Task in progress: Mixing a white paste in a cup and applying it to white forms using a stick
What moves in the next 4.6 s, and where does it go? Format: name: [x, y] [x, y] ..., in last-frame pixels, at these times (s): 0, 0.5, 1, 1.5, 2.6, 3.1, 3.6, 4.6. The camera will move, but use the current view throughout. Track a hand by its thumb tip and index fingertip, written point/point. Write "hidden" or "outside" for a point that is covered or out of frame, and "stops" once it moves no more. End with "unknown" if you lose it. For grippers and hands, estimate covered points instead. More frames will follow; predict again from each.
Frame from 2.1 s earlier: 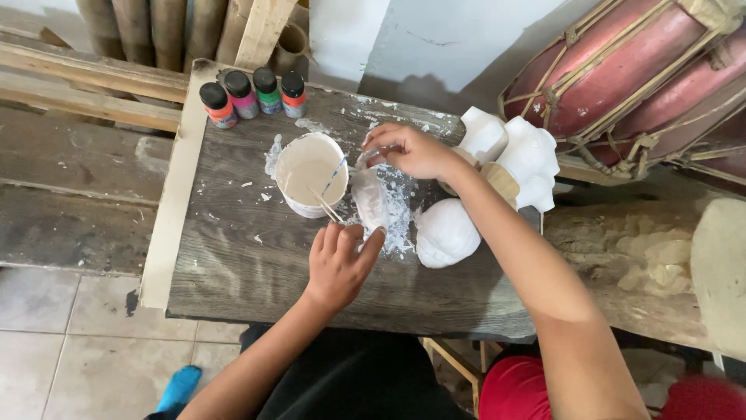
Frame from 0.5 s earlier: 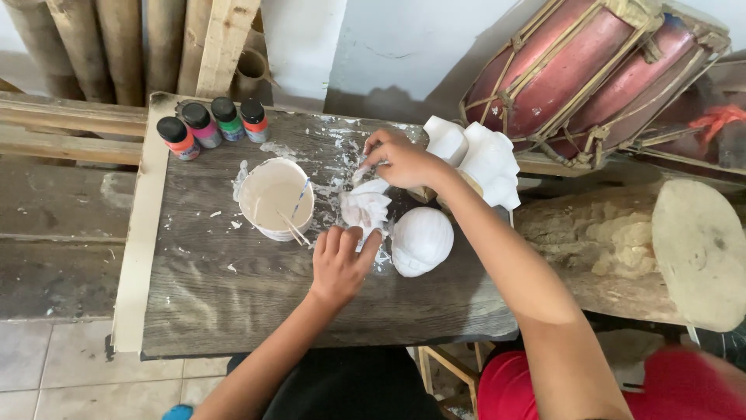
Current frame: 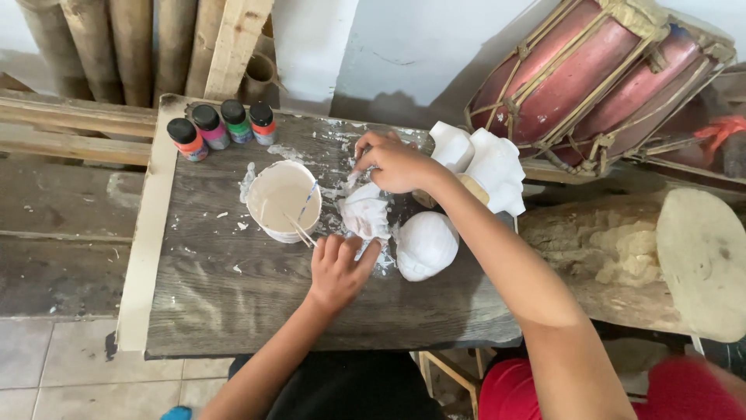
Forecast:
left hand: [369, 240]/[375, 242] [358, 247]/[366, 250] [364, 239]/[370, 241] [358, 257]/[342, 265] [337, 254]/[305, 274] [272, 182]/[266, 202] [262, 188]/[234, 215] [255, 185]/[225, 207]
right hand: [375, 170]/[357, 176] [369, 171]/[347, 178] [381, 171]/[360, 174] [401, 188]/[377, 186] [410, 235]/[425, 227] [383, 196]/[393, 191] [385, 259]/[344, 166] [382, 246]/[327, 171]

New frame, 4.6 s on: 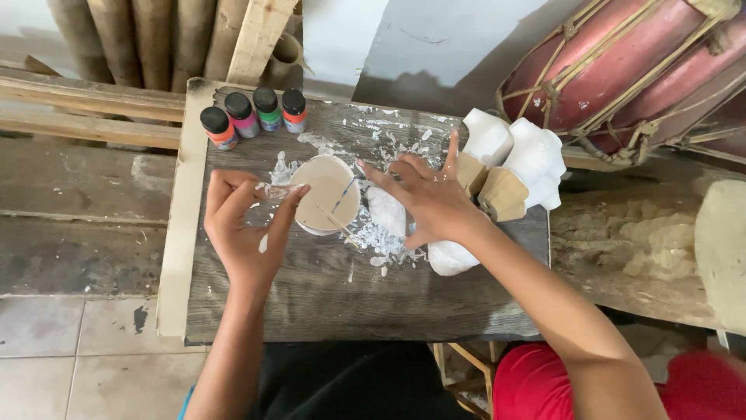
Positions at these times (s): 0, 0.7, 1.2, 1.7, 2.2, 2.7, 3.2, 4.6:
thin blue-handled paintbrush: [344, 194] [344, 194] [346, 195] [333, 193] [341, 190] [432, 194] [419, 204] [429, 202]
left hand: [297, 185]/[268, 207] [301, 189]/[297, 206] [317, 196]/[293, 216] [297, 189]/[289, 203] [312, 191]/[289, 208] [282, 190]/[289, 203] [274, 198]/[288, 198] [271, 200]/[285, 193]
right hand: [416, 243]/[363, 165] [385, 201]/[381, 163] [357, 187]/[357, 180] [343, 196]/[342, 198] [359, 190]/[353, 193] [491, 185]/[484, 182] [458, 196]/[454, 192] [460, 193]/[450, 195]

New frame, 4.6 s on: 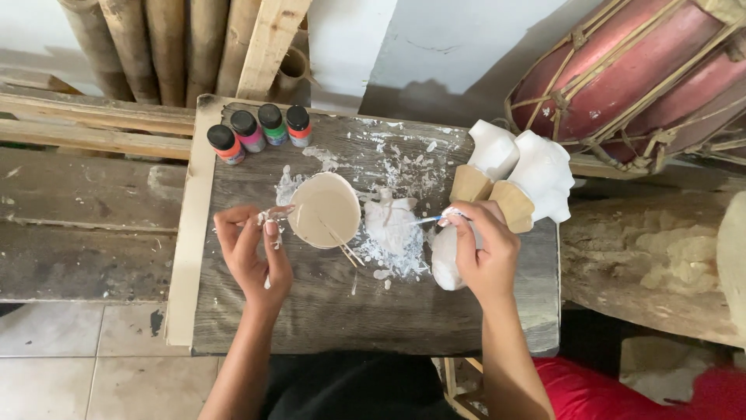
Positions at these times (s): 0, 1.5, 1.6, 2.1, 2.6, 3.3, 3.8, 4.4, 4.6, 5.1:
white cup of paste: [325, 210] [325, 210] [325, 210] [325, 210] [325, 210] [325, 210] [337, 234] [340, 239] [336, 235] [326, 223]
thin blue-handled paintbrush: [427, 219] [396, 198] [394, 203] [401, 202] [422, 203] [442, 216] [363, 232] [389, 242] [426, 237] [433, 231]
left hand: [268, 220]/[284, 212] [267, 223]/[280, 230] [269, 224]/[280, 227] [274, 219]/[285, 223] [292, 221]/[283, 232] [326, 253]/[285, 201] [355, 265]/[288, 214] [352, 271]/[313, 221] [352, 264]/[270, 232] [348, 252]/[246, 219]
right hand: [458, 212]/[447, 213] [414, 188]/[407, 188] [409, 192]/[403, 193] [425, 192]/[414, 193] [451, 198]/[443, 197] [502, 220]/[488, 216] [372, 233]/[363, 230] [429, 227]/[418, 223] [486, 223]/[478, 220] [476, 224]/[467, 225]

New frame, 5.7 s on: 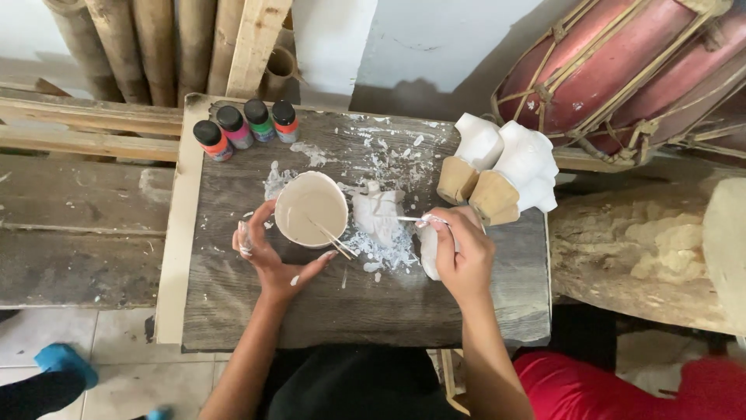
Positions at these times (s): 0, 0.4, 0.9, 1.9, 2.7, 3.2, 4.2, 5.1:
thin blue-handled paintbrush: [410, 218] [412, 227] [413, 223] [415, 232] [417, 240] [418, 228] [425, 212] [423, 228]
left hand: [334, 258]/[259, 214] [331, 254]/[239, 226] [331, 256]/[241, 223] [332, 255]/[249, 223] [336, 257]/[262, 215] [329, 260]/[255, 224] [331, 254]/[269, 213] [329, 256]/[256, 220]
right hand: [441, 216]/[429, 217] [446, 223]/[435, 225] [450, 225]/[438, 226] [456, 232]/[443, 233] [456, 237]/[445, 239] [456, 224]/[448, 225] [458, 208]/[450, 208] [454, 225]/[446, 228]

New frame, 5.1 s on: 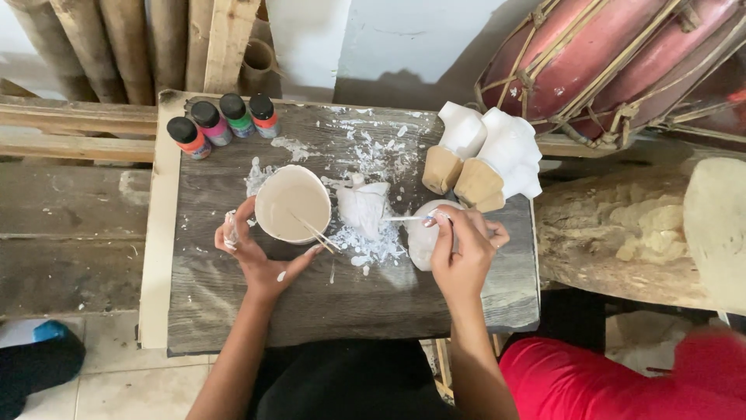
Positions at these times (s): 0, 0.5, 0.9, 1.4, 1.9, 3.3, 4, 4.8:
thin blue-handled paintbrush: [408, 218] [405, 222] [398, 234] [401, 243] [403, 244] [375, 166] [377, 159] [400, 160]
left hand: [315, 250]/[237, 216] [322, 247]/[240, 212] [319, 242]/[240, 208] [315, 241]/[234, 212] [317, 242]/[241, 209] [318, 244]/[252, 204] [321, 242]/[248, 206] [320, 242]/[254, 205]
right hand: [439, 213]/[431, 217] [436, 217]/[426, 222] [429, 230]/[420, 235] [433, 244]/[421, 249] [437, 245]/[424, 248] [401, 152]/[392, 153] [399, 144]/[390, 147] [427, 140]/[418, 144]

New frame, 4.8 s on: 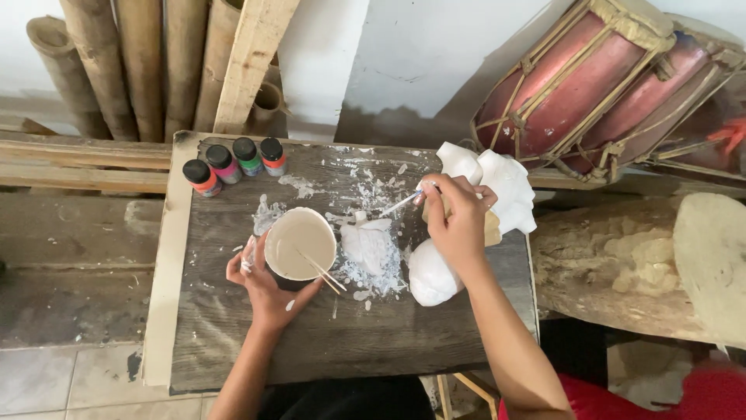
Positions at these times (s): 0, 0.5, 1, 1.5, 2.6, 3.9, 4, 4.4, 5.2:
white cup of paste: [300, 244] [301, 242] [301, 243] [302, 243] [300, 243] [316, 267] [317, 264] [306, 248] [299, 244]
thin blue-handled paintbrush: [402, 203] [410, 205] [407, 210] [406, 211] [405, 222] [340, 259] [337, 264] [398, 245] [408, 245]
left hand: [324, 278]/[262, 243] [324, 279]/[265, 240] [325, 279]/[266, 240] [324, 279]/[265, 244] [325, 278]/[268, 239] [336, 292]/[277, 250] [338, 287]/[273, 247] [327, 286]/[272, 244] [328, 280]/[266, 242]
right hand: [427, 186]/[419, 189] [436, 188]/[429, 193] [431, 193]/[426, 197] [431, 195]/[425, 196] [430, 206]/[424, 212] [353, 258]/[346, 259] [345, 265]/[340, 265] [452, 236]/[439, 237] [440, 240]/[434, 239]

